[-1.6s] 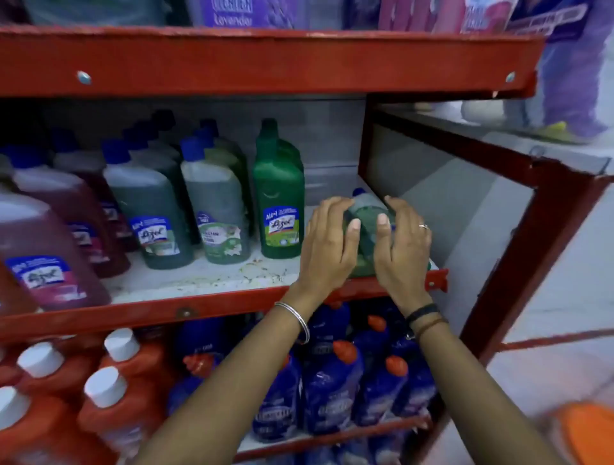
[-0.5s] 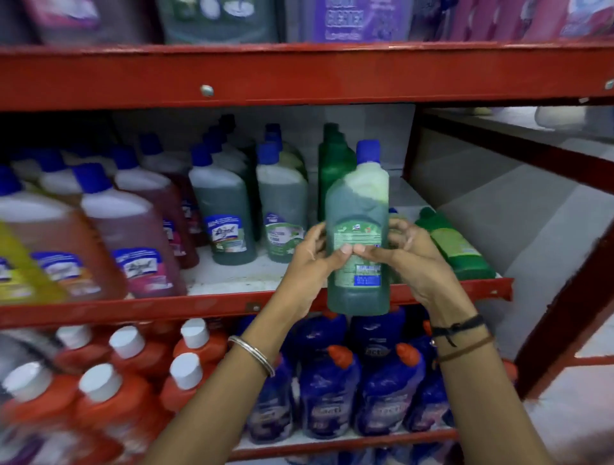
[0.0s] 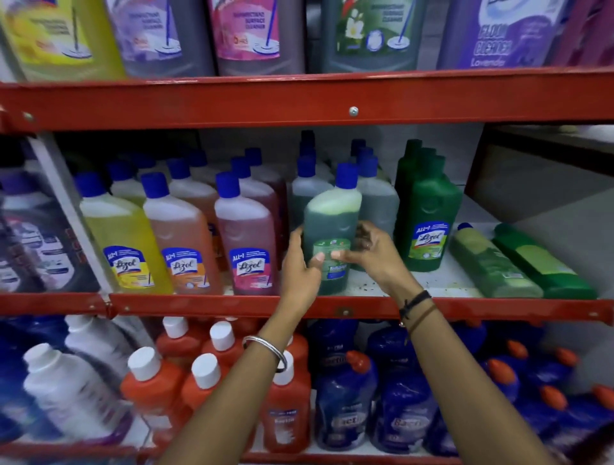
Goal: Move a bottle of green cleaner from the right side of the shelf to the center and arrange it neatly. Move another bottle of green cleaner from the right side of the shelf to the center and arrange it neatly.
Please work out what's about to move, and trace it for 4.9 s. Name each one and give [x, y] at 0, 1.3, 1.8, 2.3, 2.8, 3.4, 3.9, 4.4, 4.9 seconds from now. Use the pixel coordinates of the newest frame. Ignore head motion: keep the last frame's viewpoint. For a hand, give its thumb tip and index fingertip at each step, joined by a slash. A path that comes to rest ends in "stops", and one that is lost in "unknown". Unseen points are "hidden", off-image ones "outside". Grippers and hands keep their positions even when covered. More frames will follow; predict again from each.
grey-green Lizol bottle with blue cap: [332, 233] [316, 232] stops
light green Bactin bottle with blue cap: [492, 264] [492, 264] [492, 264] [496, 257] [488, 231] [381, 233] stops
left hand: [321, 258]/[311, 224] [314, 278]/[288, 233] [463, 258]/[458, 239] [509, 249]/[488, 257] [469, 261]/[460, 232] [381, 272]/[365, 251] [372, 265]/[362, 240] [373, 271]/[350, 236] [520, 255]/[505, 246]
right hand: [333, 258]/[341, 228] [326, 249]/[324, 234] [504, 265]/[527, 265] [517, 261]/[519, 269] [481, 260]/[487, 225] [375, 251]/[391, 234] [381, 245]/[383, 229] [392, 236]/[392, 219] [542, 253]/[552, 250]

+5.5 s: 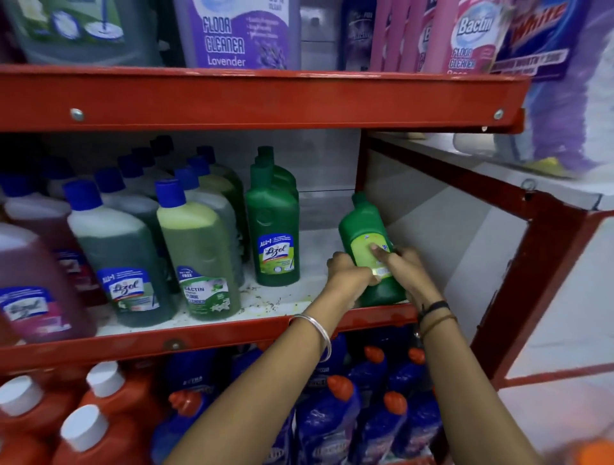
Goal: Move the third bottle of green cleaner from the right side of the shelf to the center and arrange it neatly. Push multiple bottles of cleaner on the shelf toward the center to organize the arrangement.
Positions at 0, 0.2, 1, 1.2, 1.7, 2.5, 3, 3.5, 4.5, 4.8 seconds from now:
grey-green Lizol bottle with blue cap: [120, 260] [120, 260] [120, 260] [120, 260] [120, 260] [120, 260] [120, 260] [120, 260] [79, 273] [84, 274]
dark green Lizol bottle with green cap: [370, 251] [337, 238] [290, 246] [292, 247] [278, 248] [278, 255] stops
left hand: [381, 281]/[355, 264] [348, 276]/[328, 252] [281, 294]/[269, 264] [266, 302]/[275, 266] [260, 303]/[249, 247] [231, 317]/[226, 279] [168, 287]/[161, 256] [163, 302]/[160, 268] outside/[35, 267] outside/[37, 273]
right hand: [368, 247]/[371, 254] [337, 248]/[345, 238] [259, 260]/[298, 248] [280, 255]/[295, 243] [299, 247]/[293, 234] [315, 284]/[312, 276] [207, 275]/[231, 253] [223, 278]/[229, 260] [59, 312]/[137, 271] [74, 305]/[140, 269]

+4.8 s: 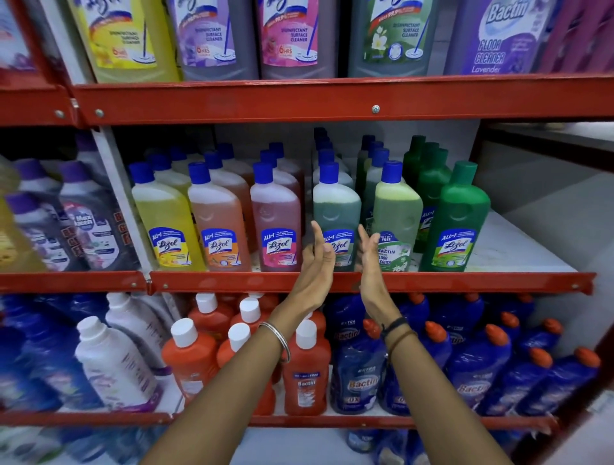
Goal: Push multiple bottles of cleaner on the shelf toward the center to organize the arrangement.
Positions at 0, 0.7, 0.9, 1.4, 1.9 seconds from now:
left hand: [331, 243]/[314, 216] [261, 242]/[252, 221] [229, 242]/[224, 225] [197, 237]/[195, 230] [137, 236]/[143, 235]
right hand: [371, 232]/[357, 223] [296, 238]/[297, 232] [268, 248]/[271, 236] [220, 237]/[232, 232] [172, 247]/[188, 241]

